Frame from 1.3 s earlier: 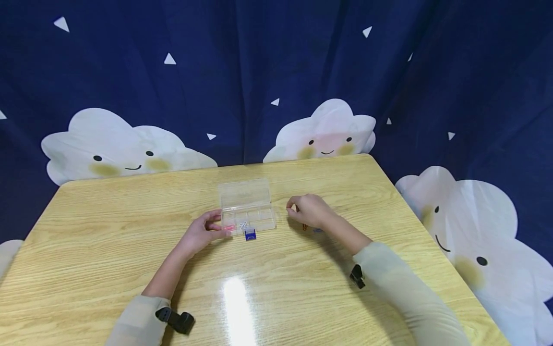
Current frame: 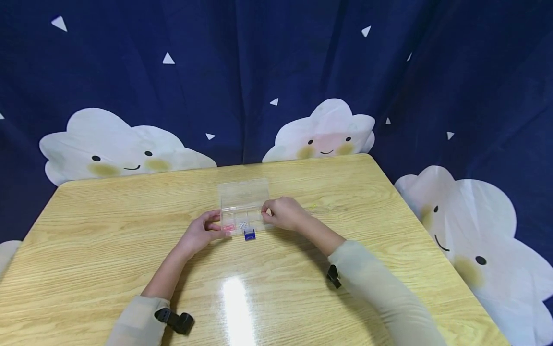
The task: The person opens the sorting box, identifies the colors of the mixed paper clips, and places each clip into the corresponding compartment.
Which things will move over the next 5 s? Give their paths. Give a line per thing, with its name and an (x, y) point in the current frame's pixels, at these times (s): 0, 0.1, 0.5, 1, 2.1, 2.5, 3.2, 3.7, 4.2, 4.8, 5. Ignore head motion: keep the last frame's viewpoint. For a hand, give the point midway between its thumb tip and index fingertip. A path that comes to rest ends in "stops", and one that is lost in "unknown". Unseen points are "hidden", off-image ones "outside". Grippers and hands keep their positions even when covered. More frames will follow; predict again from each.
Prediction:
yellow paper clip: (259, 213) (257, 214) (252, 216) (253, 223) stops
right hand: (266, 213) (264, 214) (258, 217) (256, 217) (279, 207) (292, 206) (308, 207) (316, 207) stops

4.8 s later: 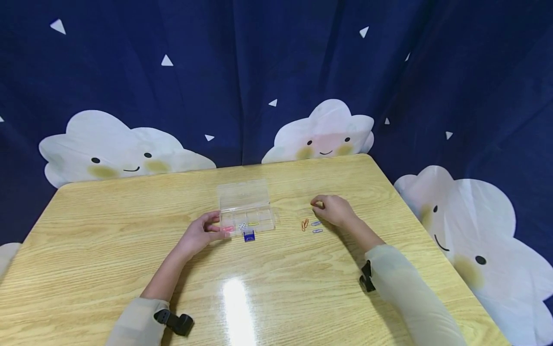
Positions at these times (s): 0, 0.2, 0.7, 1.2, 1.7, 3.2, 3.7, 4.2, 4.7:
yellow paper clip: (311, 209) (311, 208) (310, 209) (310, 208) (306, 208) (288, 210) (280, 210) (275, 210) (268, 211)
right hand: (314, 207) (314, 208) (314, 208) (314, 207) (310, 206) (293, 210) (285, 210) (280, 210) (274, 212)

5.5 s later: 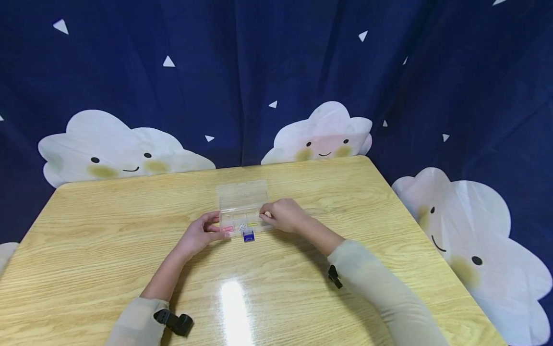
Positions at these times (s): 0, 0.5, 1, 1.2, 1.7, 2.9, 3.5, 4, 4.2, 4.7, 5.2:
yellow paper clip: (257, 214) (252, 219) (250, 223) stops
right hand: (263, 216) (257, 220) (255, 223) (255, 222) (257, 220) (289, 212) (305, 214) (315, 219) (318, 222) stops

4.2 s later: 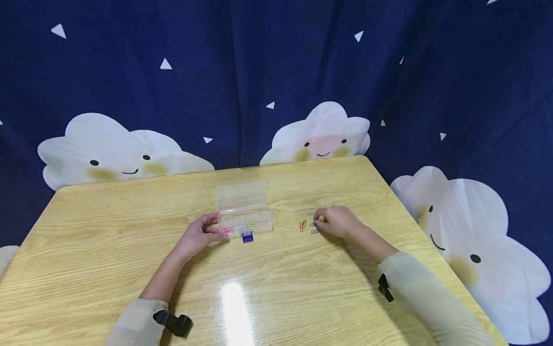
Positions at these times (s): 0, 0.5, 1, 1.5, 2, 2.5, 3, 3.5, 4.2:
blue paper clip: (313, 225) (314, 224) (314, 222) (311, 216) (305, 213) (297, 213) (287, 214) (278, 214) (268, 215)
right hand: (316, 222) (318, 224) (319, 224) (316, 218) (311, 216) (303, 215) (293, 215) (283, 216) (274, 216)

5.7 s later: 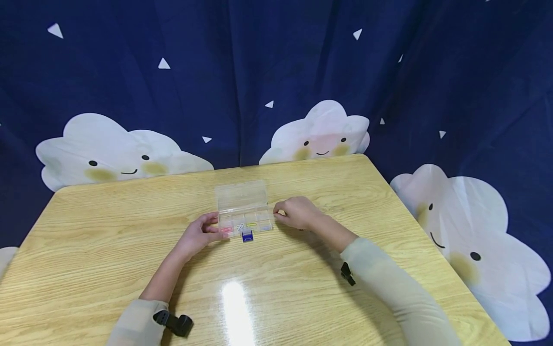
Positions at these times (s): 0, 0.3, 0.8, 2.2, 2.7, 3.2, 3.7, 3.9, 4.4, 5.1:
blue paper clip: hidden hidden hidden (314, 230) (314, 230) (312, 224) (304, 221) (297, 219) (283, 218) (271, 217)
right hand: (277, 215) (285, 215) (296, 218) (319, 231) (321, 231) (318, 224) (309, 222) (303, 222) (289, 219) (276, 216)

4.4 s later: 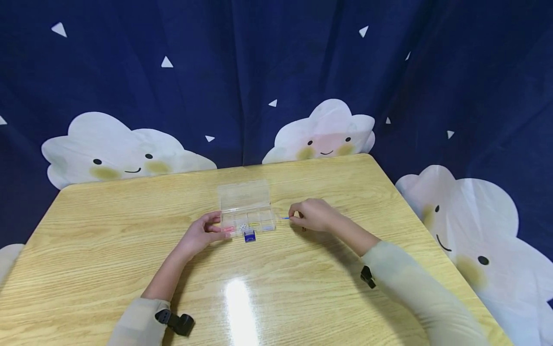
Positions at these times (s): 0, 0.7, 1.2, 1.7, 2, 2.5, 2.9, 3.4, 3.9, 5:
blue paper clip: (286, 218) (273, 217) (267, 219) (270, 224) stops
right hand: (292, 220) (279, 217) (273, 218) (274, 217) (280, 216) (296, 216) (307, 219) (311, 223) stops

